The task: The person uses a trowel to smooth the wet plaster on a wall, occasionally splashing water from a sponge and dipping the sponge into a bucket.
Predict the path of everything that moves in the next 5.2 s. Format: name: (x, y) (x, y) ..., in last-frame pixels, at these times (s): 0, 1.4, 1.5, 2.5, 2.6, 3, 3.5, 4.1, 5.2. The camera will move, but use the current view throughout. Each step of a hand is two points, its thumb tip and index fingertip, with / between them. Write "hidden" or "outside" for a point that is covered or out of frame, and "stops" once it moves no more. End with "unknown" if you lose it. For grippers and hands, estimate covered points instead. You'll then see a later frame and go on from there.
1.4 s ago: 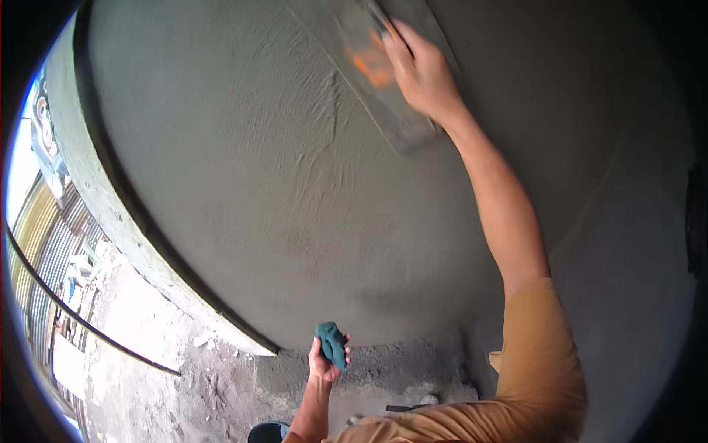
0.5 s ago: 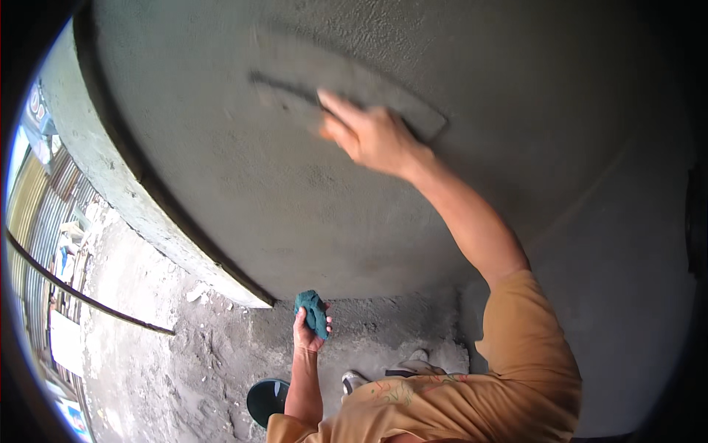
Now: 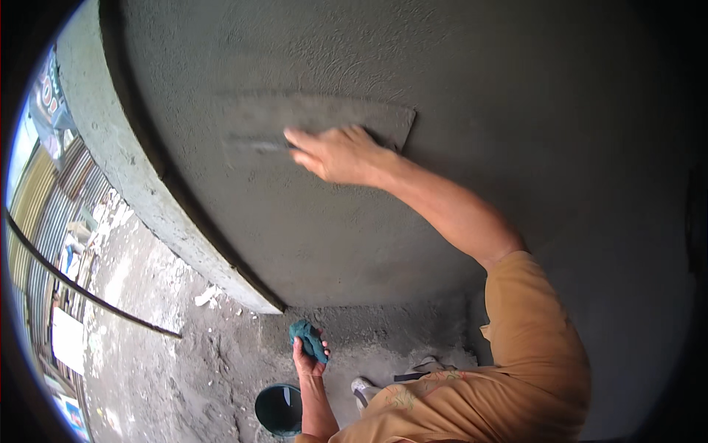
rectangular plastering trowel with orange marks: (315, 131) (501, 143) (529, 108) (515, 390) (515, 408) (512, 385) (506, 375) (511, 364) (455, 391)
teal sponge: (309, 340) (307, 366) (312, 359) (365, 323) (394, 322) (457, 321) (405, 178) (324, 379) hidden
left hand: (292, 339)/(310, 328) (292, 363)/(304, 352) (300, 355)/(311, 344) (371, 317)/(373, 316) (399, 320)/(401, 315) (464, 313)/(461, 319) (416, 172)/(409, 177) (323, 366)/(322, 371) (300, 412)/(294, 410)
right hand: (306, 159)/(299, 138) (505, 165)/(499, 144) (528, 101)/(520, 81) (516, 388)/(522, 385) (508, 406)/(515, 403) (517, 381)/(514, 380) (510, 370)/(512, 367) (513, 358)/(514, 353) (455, 392)/(459, 387)

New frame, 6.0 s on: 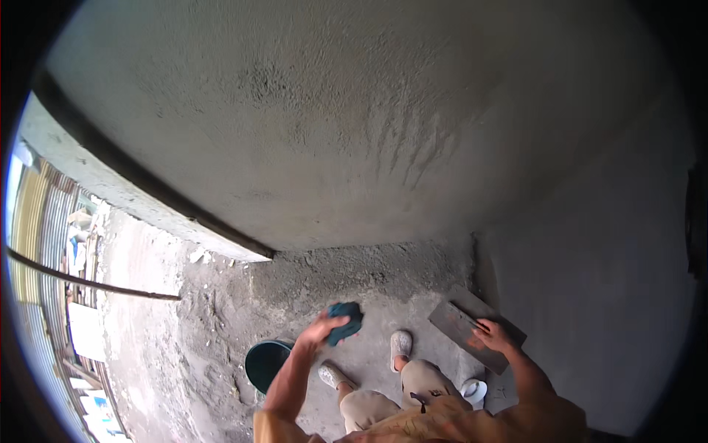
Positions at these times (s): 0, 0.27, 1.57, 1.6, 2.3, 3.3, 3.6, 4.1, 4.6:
rectangular plastering trowel with orange marks: (477, 329) (496, 348) (503, 86) (504, 80) (364, 197) (250, 144) (296, 196) (317, 192) (313, 197)
teal sponge: (344, 321) (378, 145) (339, 296) (341, 303) (333, 329) (273, 404) (293, 417) (292, 436) (279, 404)
left hand: (341, 320)/(346, 309) (367, 156)/(365, 149) (329, 283)/(334, 284) (333, 292)/(337, 293) (328, 325)/(328, 324) (269, 395)/(268, 397) (290, 412)/(285, 413) (289, 428)/(286, 428) (278, 398)/(272, 398)
right hand: (475, 331)/(477, 322) (491, 343)/(494, 335) (526, 121)/(519, 94) (529, 111)/(524, 85) (363, 214)/(346, 201) (260, 167)/(238, 148) (298, 211)/(282, 203) (318, 209)/(303, 199) (309, 211)/(295, 204)

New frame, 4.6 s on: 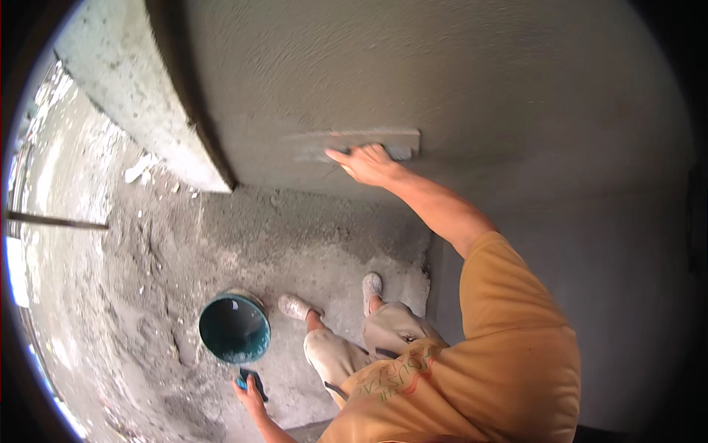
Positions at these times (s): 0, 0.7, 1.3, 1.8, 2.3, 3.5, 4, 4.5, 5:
rectangular plastering trowel with orange marks: (356, 147) (359, 117) (477, 155) (451, 160) (282, 151) (439, 60) (435, 155) (373, 65) (372, 149)
teal sponge: (251, 383) (286, 277) (475, 193) (451, 196) (491, 235) (526, 266) (525, 252) (520, 272) (513, 253)
left hand: (251, 376)/(239, 375) (262, 275)/(272, 267) (461, 164)/(470, 169) (445, 163)/(449, 174) (277, 148)/(282, 155) (437, 49)/(414, 42) (435, 161)/(414, 152) (373, 69)/(363, 71) (384, 145)/(370, 137)
right hand: (345, 161)/(329, 148) (352, 143)/(332, 122) (481, 199)/(469, 173) (459, 203)/(460, 180) (492, 237)/(489, 226) (526, 261)/(520, 259) (524, 251)/(521, 241) (519, 270)/(514, 264) (516, 255)/(512, 247)

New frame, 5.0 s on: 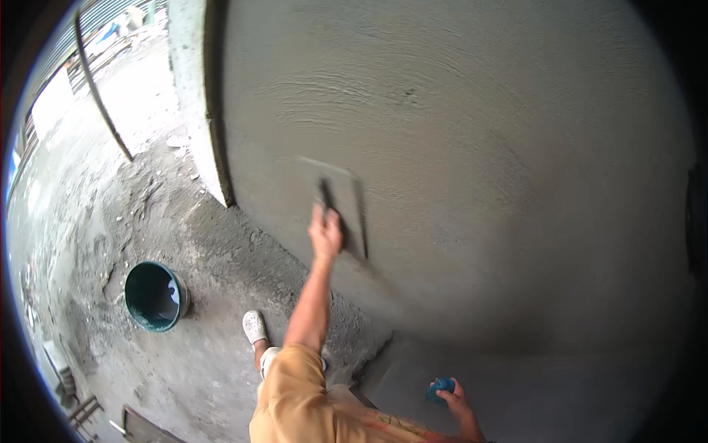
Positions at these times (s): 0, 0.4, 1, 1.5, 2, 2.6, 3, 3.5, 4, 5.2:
rectangular plastering trowel with orange marks: (334, 210) (391, 115) (297, 107) (328, 174) (339, 179) (305, 170) (412, 168) (307, 67) (446, 42) (335, 86)
teal sponge: (441, 389) (438, 395) (437, 395) (445, 387) (442, 378) (429, 368) (414, 356) (419, 376) (434, 365) (405, 328)
left hand: (346, 212)/(339, 201) (384, 133)/(370, 110) (286, 95)/(288, 106) (313, 162)/(315, 168) (341, 174)/(335, 164) (326, 170)/(320, 158) (397, 187)/(391, 151) (304, 72)/(301, 70) (416, 50)/(403, 12) (339, 95)/(322, 74)
right hand: (443, 392)/(445, 384) (438, 392)/(438, 386) (436, 393)/(437, 387) (442, 387)/(444, 378) (440, 381)/(441, 372) (432, 375)/(435, 365) (415, 364)/(418, 351) (417, 379)/(421, 368) (432, 370)/(436, 357) (416, 330)/(414, 312)

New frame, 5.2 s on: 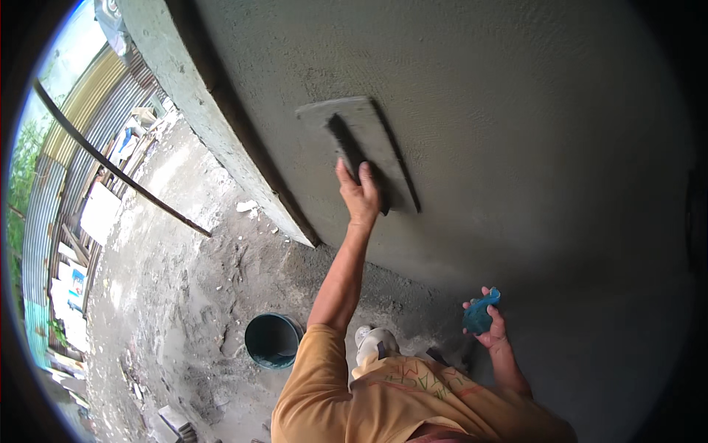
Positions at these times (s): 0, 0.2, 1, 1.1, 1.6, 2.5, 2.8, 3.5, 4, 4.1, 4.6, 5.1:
rectangular plastering trowel with orange marks: (362, 153) (378, 70) (344, 61) (297, 64) (371, 173) (418, 90) (421, 168) (290, 108) (430, 203) (430, 195) (339, 55) (395, 206)
teal sponge: (480, 312) (451, 304) (511, 296) (514, 309) (517, 329) (517, 334) (510, 330) (506, 333) (492, 328) (493, 330) (492, 329) (498, 336)
left hand: (368, 159)/(347, 146) (373, 85)/(348, 64) (334, 68)/(314, 55) (298, 65)/(291, 61) (345, 167)/(345, 169) (412, 91)/(384, 75) (417, 194)/(412, 166) (296, 111)/(279, 98) (425, 219)/(428, 195) (422, 212)/(428, 190) (327, 68)/(298, 40) (386, 203)/(382, 207)
right hand: (488, 312)/(485, 297) (458, 308)/(449, 292) (505, 305)/(515, 298) (507, 317)/(515, 311) (511, 335)/(517, 329) (510, 340)/(516, 335) (503, 337)/(511, 330) (496, 336)/(504, 329) (485, 334)/(494, 327) (486, 336)/(495, 329) (484, 334)/(493, 329) (492, 343)/(500, 336)

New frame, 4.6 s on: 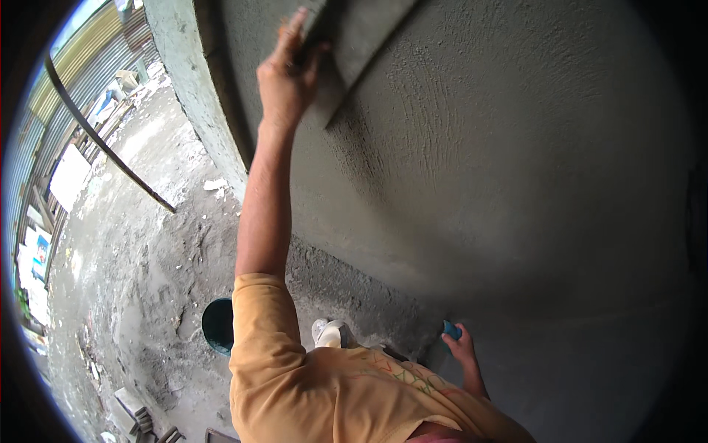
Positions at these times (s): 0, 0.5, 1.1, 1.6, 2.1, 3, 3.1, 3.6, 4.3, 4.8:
rectangular plastering trowel with orange marks: (337, 39) (363, 200) (311, 44) (301, 160) (344, 99) (348, 125) (318, 160) (368, 118) (344, 177) (521, 99)
teal sponge: (451, 330) (457, 338) (451, 328) (445, 336) (464, 333) (464, 336) (455, 335) (468, 327) (456, 336) (459, 321)
left hand: (322, 50)/(299, 17) (355, 197)/(350, 200) (276, 0)/(251, 6) (294, 162)/(290, 162) (318, 93)/(315, 96) (340, 132)/(322, 125) (310, 158)/(309, 163) (361, 129)/(350, 129) (334, 172)/(342, 177) (526, 127)/(491, 67)
right hand: (443, 335)/(451, 330) (451, 344)/(458, 337) (447, 334)/(454, 328) (438, 341)/(445, 334) (456, 338)/(463, 333) (458, 340)/(464, 334) (450, 342)/(456, 335) (460, 336)/(466, 328) (450, 342)/(457, 335) (452, 328)/(460, 319)

